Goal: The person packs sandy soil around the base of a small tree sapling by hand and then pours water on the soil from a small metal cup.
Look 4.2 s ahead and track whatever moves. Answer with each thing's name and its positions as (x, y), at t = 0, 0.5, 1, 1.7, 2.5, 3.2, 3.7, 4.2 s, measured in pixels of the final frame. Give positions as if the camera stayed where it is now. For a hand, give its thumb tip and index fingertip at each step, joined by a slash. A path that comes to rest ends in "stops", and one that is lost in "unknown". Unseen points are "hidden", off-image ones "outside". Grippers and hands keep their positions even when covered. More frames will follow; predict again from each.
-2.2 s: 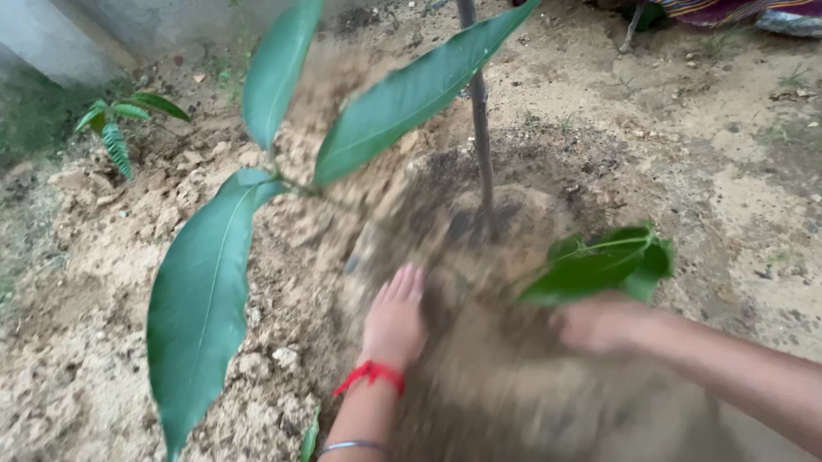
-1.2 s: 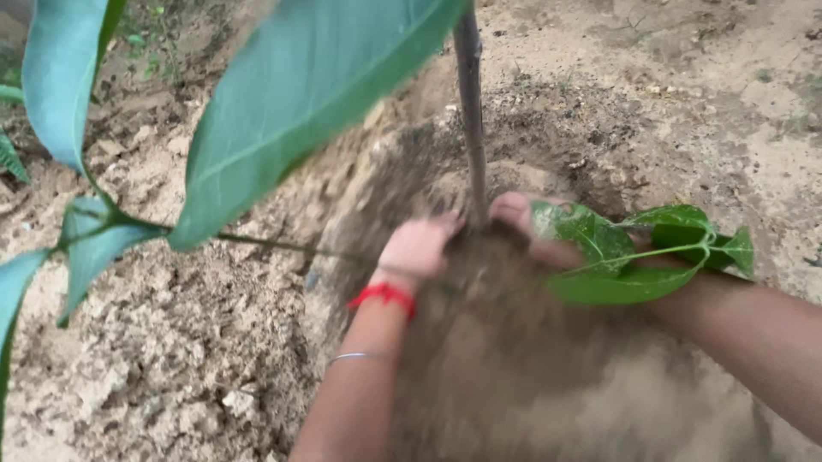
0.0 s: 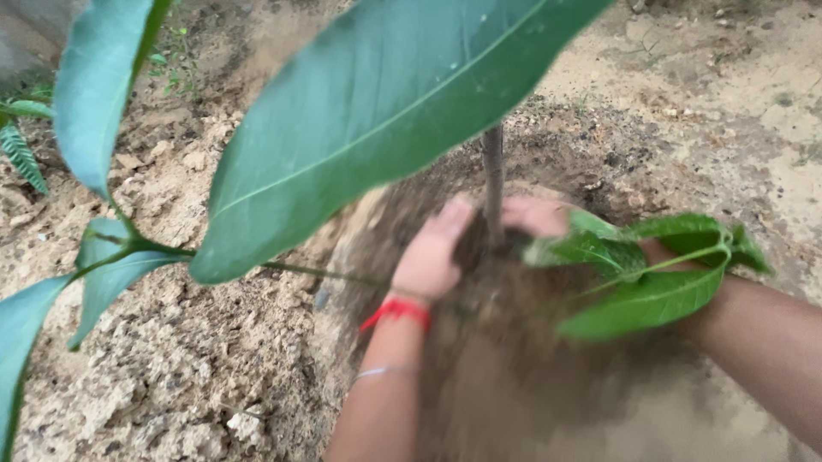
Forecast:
left hand: (448, 257)/(467, 210) (458, 267)/(477, 230) (430, 263)/(453, 216) (413, 318)/(445, 286) (414, 352)/(436, 325) (472, 386)/(470, 386) outside outside/(469, 436)
right hand: (518, 253)/(482, 229) (565, 264)/(527, 237) (530, 240)/(499, 222) (560, 320)/(524, 295) (564, 340)/(542, 316) (561, 362)/(557, 342) outside/(549, 452) (593, 408)/(559, 376)

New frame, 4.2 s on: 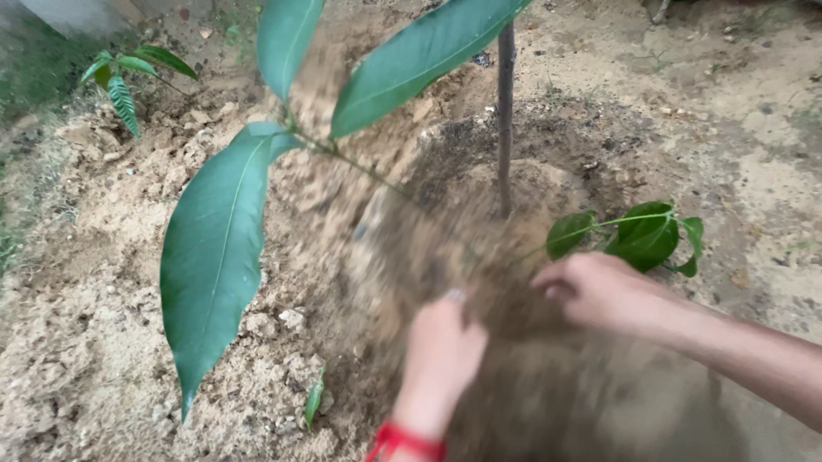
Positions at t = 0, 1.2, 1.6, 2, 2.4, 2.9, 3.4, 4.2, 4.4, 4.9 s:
left hand: (465, 321)/(471, 308) (479, 290)/(481, 286) (484, 292)/(481, 282) (479, 289)/(484, 279) (470, 287)/(473, 279) (468, 291)/(474, 281) (467, 286)/(471, 279) (468, 287)/(470, 278) (471, 291)/(468, 282) (466, 278)/(450, 252)
right hand: (562, 302)/(541, 285) (532, 289)/(525, 286) (512, 270)/(514, 259) (511, 255)/(510, 260) (506, 252)/(501, 259) (519, 272)/(513, 250) (523, 239)/(515, 245) (514, 247)/(503, 264) (499, 266)/(504, 264) (524, 275)/(527, 231)

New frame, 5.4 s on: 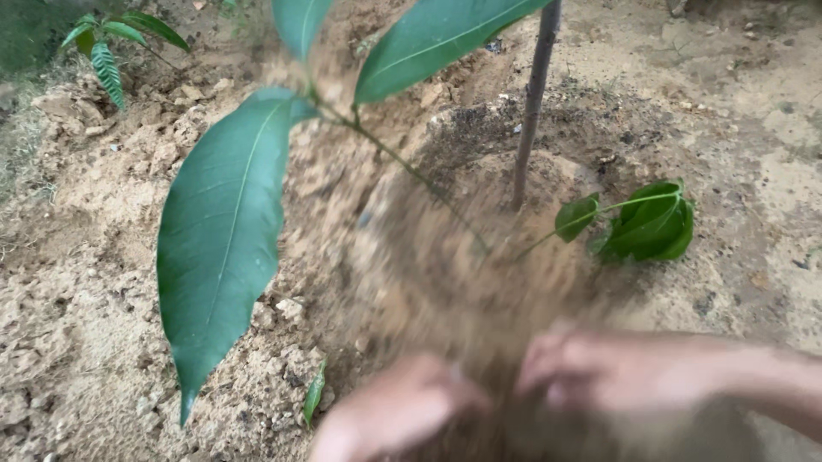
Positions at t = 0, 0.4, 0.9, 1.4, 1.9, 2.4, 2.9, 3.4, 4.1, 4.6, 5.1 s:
left hand: (464, 395)/(473, 401) (452, 291)/(446, 294) (485, 370)/(476, 381) (543, 338)/(528, 352) (447, 281)/(436, 264) (442, 223)/(456, 182) (460, 191)/(481, 163) (478, 180)/(496, 154) (459, 207)/(459, 208) (473, 212)/(493, 175) (439, 185)/(457, 156)
right hand: (551, 398)/(518, 382) (459, 318)/(438, 294) (521, 406)/(504, 396) (524, 329)/(513, 316) (615, 380)/(596, 350) (614, 151)/(580, 138) (539, 170)/(510, 167) (534, 167)/(509, 163) (584, 192)/(558, 189) (543, 198)/(512, 177) (571, 186)/(521, 170)

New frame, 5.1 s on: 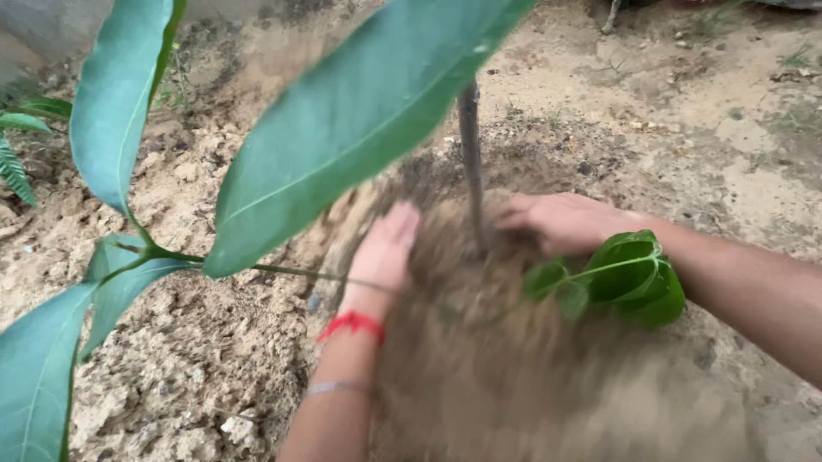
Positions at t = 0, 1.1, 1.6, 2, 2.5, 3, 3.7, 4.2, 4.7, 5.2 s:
left hand: (401, 252)/(415, 215) (430, 284)/(460, 244) (428, 294)/(475, 260) (434, 301)/(461, 286) (411, 326)/(441, 276) (444, 349)/(447, 326) (541, 448)/(529, 437) outside outside (509, 434)/(494, 438)
right hand: (552, 237)/(492, 224) (537, 283)/(482, 239) (546, 278)/(504, 260) (554, 306)/(512, 280) (550, 281)/(501, 248) (574, 323)/(541, 297) (564, 436)/(533, 409) outside outside (523, 413)/(505, 400)

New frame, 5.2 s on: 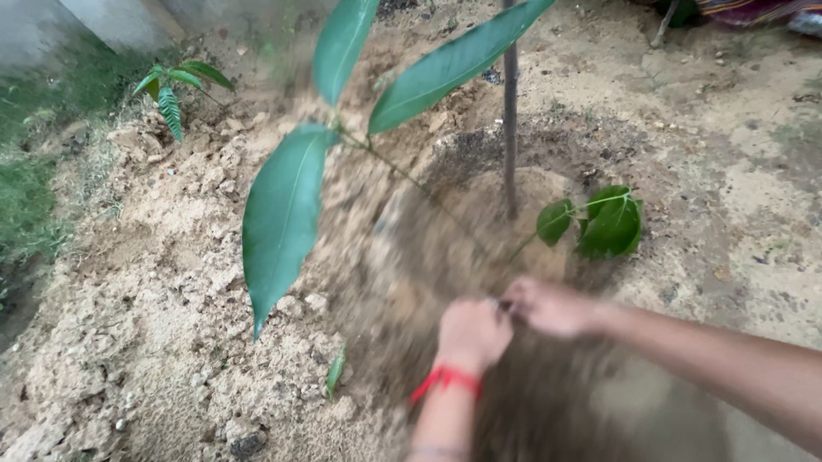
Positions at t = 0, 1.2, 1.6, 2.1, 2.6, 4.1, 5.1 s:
left hand: (503, 313)/(492, 321) (496, 450)/(486, 413) (437, 437)/(416, 372) (438, 419)/(443, 408) (441, 392)/(438, 382) (492, 264)/(494, 258) (489, 252)/(494, 257)
right hand: (515, 312)/(503, 308) (513, 433)/(501, 423) (471, 418)/(435, 389) (480, 438)/(480, 431) (478, 400)/(467, 387) (510, 280)/(516, 271) (512, 264)/(505, 259)

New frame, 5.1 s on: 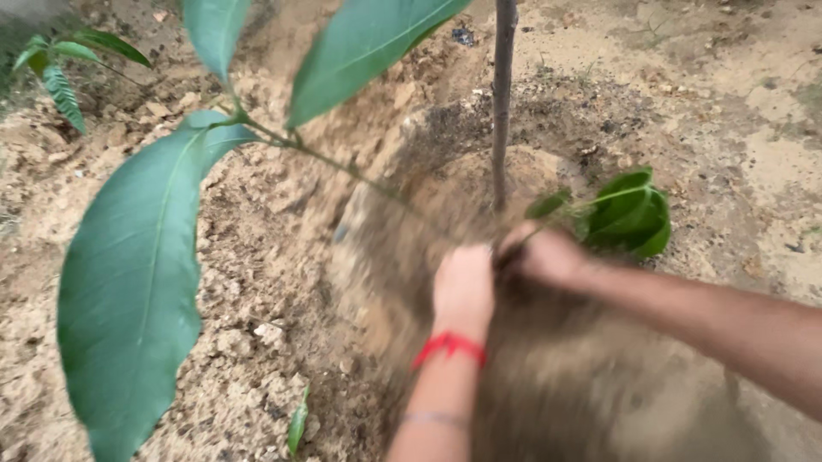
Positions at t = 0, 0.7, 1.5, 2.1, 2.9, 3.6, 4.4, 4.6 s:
left hand: (479, 258)/(485, 263) (481, 260)/(489, 265) (412, 364)/(421, 342) (391, 317)/(388, 298) (493, 354)/(493, 357) (537, 406)/(528, 384) (424, 412)/(424, 407) (309, 395)/(336, 371)
right hand: (508, 269)/(498, 263) (513, 242)/(512, 253) (501, 318)/(499, 304) outside/(443, 459) (520, 374)/(510, 356) (625, 439)/(584, 375) (629, 369)/(624, 377) (663, 326)/(619, 312)

